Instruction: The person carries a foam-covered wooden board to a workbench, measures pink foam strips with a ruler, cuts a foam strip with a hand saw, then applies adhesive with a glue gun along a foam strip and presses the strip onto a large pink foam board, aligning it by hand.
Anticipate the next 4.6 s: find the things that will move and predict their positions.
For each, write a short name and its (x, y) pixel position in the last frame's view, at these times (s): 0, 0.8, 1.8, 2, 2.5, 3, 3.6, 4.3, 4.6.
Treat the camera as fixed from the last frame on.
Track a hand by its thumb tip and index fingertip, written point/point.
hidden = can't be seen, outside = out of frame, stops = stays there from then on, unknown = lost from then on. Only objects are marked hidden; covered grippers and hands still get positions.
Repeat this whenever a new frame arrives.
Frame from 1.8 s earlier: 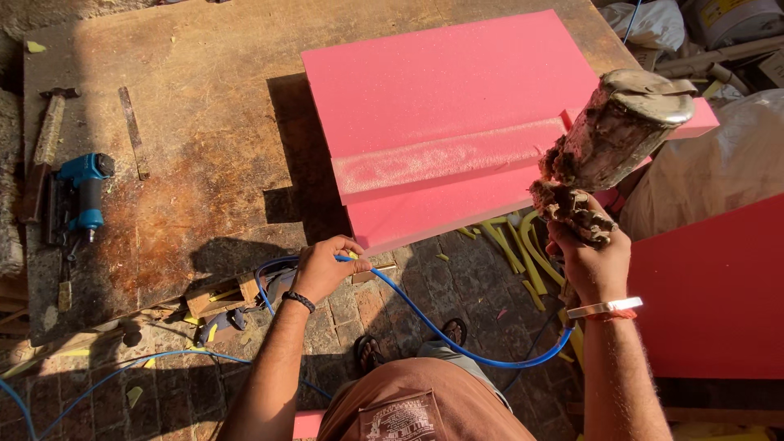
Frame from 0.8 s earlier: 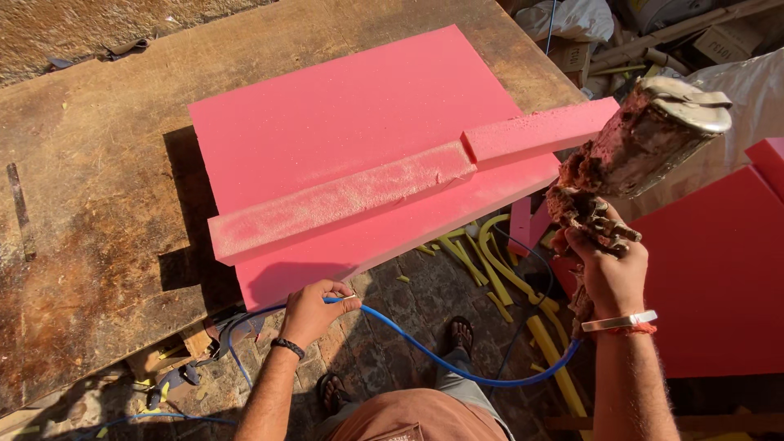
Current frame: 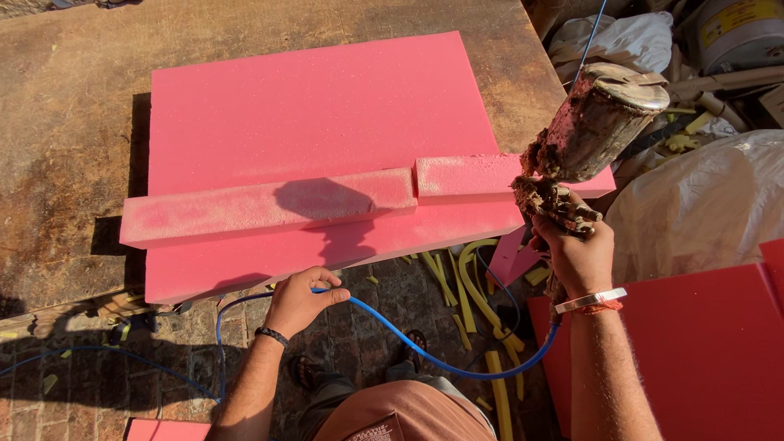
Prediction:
glue spray gun with metal cup: (582, 149) (671, 203) (650, 211) (583, 200) (478, 175) (274, 208) (26, 176) outside outside
blue spray gun air hose: (410, 347) (438, 361) (427, 372) (417, 365) (379, 368) (268, 388) (120, 399) outside outside
left hand: (346, 296)/(333, 286) (380, 298)/(367, 286) (374, 302)/(362, 288) (364, 300)/(351, 286) (311, 316)/(298, 304) (204, 340)/(193, 327) (36, 372)/(29, 367) outside outside
right hand: (538, 215)/(545, 191) (602, 254)/(616, 226) (585, 267)/(595, 238) (539, 266)/(541, 233) (467, 243)/(466, 241) (328, 265)/(331, 251) (121, 237)/(126, 207) outside outside

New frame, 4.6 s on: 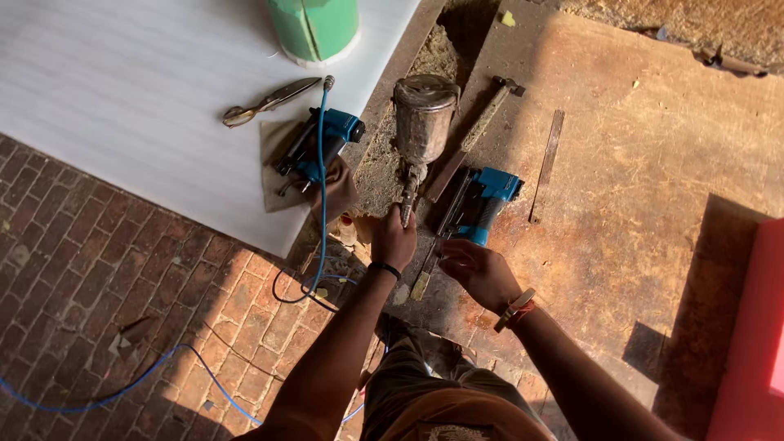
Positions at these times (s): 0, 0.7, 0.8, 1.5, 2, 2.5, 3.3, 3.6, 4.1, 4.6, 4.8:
glue spray gun with metal cup: (420, 145) (441, 162) (445, 165) (444, 213) stops
blue spray gun air hose: (300, 294) (342, 266) (342, 267) outside stops
long pink foam strip: (772, 374) (772, 374) (772, 374) (772, 374) (772, 374) outside outside outside outside outside outside
left hand: (411, 215)/(407, 216) (420, 223)/(418, 211) (423, 226)/(417, 218) (558, 371)/(573, 347) (678, 440)/(692, 378) outside/(696, 361) outside outside outside/(633, 432) stops
right hand: (441, 267)/(442, 241) (461, 309)/(462, 295) (459, 306)/(460, 293) outside outside outside outside outside outside outside outside

